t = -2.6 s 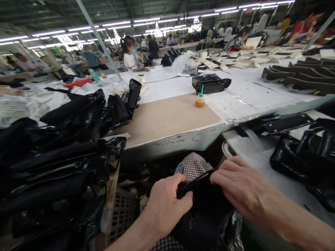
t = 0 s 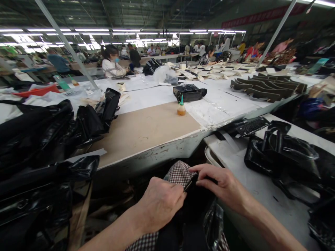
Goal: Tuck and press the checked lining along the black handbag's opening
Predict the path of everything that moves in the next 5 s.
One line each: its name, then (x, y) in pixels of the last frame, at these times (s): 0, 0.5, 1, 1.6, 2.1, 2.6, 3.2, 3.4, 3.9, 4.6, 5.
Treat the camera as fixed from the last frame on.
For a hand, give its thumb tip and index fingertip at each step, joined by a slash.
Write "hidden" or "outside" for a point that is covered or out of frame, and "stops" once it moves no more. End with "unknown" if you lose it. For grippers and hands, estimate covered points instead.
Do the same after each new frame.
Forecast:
glossy black handbag: (193, 220) (192, 221) (190, 219) (192, 217) (195, 217) (196, 222) (198, 222) (198, 223) (198, 224) (181, 205) (180, 216)
left hand: (184, 192)/(176, 203) (183, 193)/(174, 202) (194, 188)/(186, 189) (196, 184)/(188, 188) (196, 185)/(190, 192) (198, 187)/(191, 193) (200, 190)/(192, 195) (202, 190)/(193, 191) (185, 187)/(190, 191) (177, 180)/(186, 174) (193, 181)/(191, 185)
right hand: (199, 180)/(201, 186) (199, 178)/(199, 183) (199, 176)/(197, 180) (200, 179)/(199, 183) (205, 186)/(204, 190) (211, 190)/(211, 196) (211, 186)/(210, 192) (210, 185)/(210, 192) (190, 182)/(204, 174) (198, 212)/(194, 185) (200, 211)/(195, 187)

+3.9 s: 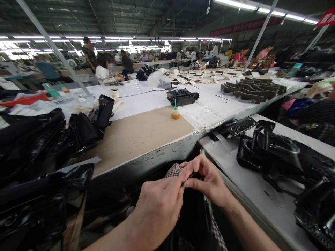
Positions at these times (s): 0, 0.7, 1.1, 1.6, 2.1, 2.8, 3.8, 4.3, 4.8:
glossy black handbag: (193, 220) (178, 206) (177, 217) (182, 220) (180, 223) (193, 218) (199, 214) (200, 214) (202, 220)
left hand: (180, 187)/(185, 190) (173, 182)/(181, 175) (188, 182)/(186, 186) (191, 182)/(193, 186) (192, 184)/(191, 185) (188, 182)/(193, 185) (204, 181)/(202, 185) (203, 177)/(200, 181) (201, 178)/(202, 180)
right hand: (184, 182)/(196, 173) (194, 211)/(190, 186) (196, 210)/(191, 187) (197, 205)/(192, 189) (201, 208)/(194, 188) (210, 194)/(201, 194) (210, 194)/(201, 183) (210, 191)/(200, 180) (204, 189)/(199, 187)

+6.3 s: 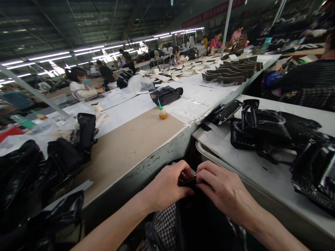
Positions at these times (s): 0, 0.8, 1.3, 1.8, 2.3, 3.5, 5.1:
glossy black handbag: (204, 222) (203, 226) (206, 223) (204, 217) (203, 218) (203, 221) (233, 235)
left hand: (192, 194)/(191, 180) (189, 188)/(187, 194) (199, 190)/(192, 192) (196, 185)/(196, 188) (198, 184)/(201, 184) (180, 184)/(179, 192) (211, 212)/(202, 206)
right hand: (201, 181)/(200, 185) (200, 182)/(195, 184) (204, 184)/(208, 183) (210, 184)/(201, 178) (206, 181)/(201, 187) (205, 184)/(209, 194) unknown

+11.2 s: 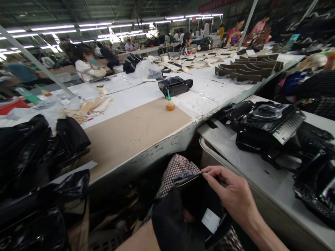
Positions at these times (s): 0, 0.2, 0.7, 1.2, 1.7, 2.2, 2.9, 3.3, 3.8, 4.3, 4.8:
glossy black handbag: (193, 213) (187, 213) (174, 212) (188, 210) (192, 216) (188, 216) (184, 206) (184, 206) (184, 202) (186, 204) (197, 211)
left hand: (178, 227)/(181, 226) (154, 189)/(156, 192) (173, 189)/(161, 190) (173, 183)/(171, 190) (183, 187)/(180, 193) (195, 178)/(194, 183) (186, 174)/(186, 182) (182, 175)/(186, 178) (193, 170)/(200, 171) (193, 171)/(196, 174) (188, 160)/(188, 167)
right hand: (206, 175)/(208, 182) (202, 175)/(204, 181) (191, 170)/(192, 176) (199, 174)/(199, 178) (204, 176)/(204, 181) (203, 177)/(202, 183) (198, 185)/(202, 179) (204, 182)/(199, 179) (204, 178)/(201, 180) (204, 177)/(203, 181) (196, 162)/(203, 158)

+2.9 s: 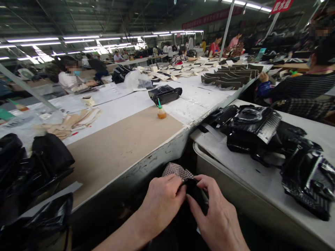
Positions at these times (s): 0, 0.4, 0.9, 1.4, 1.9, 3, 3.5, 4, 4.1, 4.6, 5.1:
glossy black handbag: (182, 222) (182, 222) (182, 217) (184, 219) (196, 226) (197, 229) (201, 232) (202, 230) (202, 230) (200, 233) (192, 220)
left hand: (181, 185)/(182, 193) (177, 187)/(182, 190) (189, 179)/(195, 180) (189, 181)/(192, 183) (182, 170)/(182, 177) (198, 191)/(200, 189) (205, 189)/(203, 193) (203, 184)/(200, 185) (204, 185)/(200, 185) (203, 192)/(198, 194) (193, 183)/(192, 189)
right hand: (195, 195)/(198, 189) (200, 191)/(195, 189) (200, 187)/(198, 190) (200, 186)/(200, 190) (190, 172)/(197, 166) (208, 210)/(202, 187) (207, 204)/(201, 183) (207, 199)/(199, 186) (208, 199)/(200, 187) (200, 199)/(191, 188) (199, 195)/(190, 180)

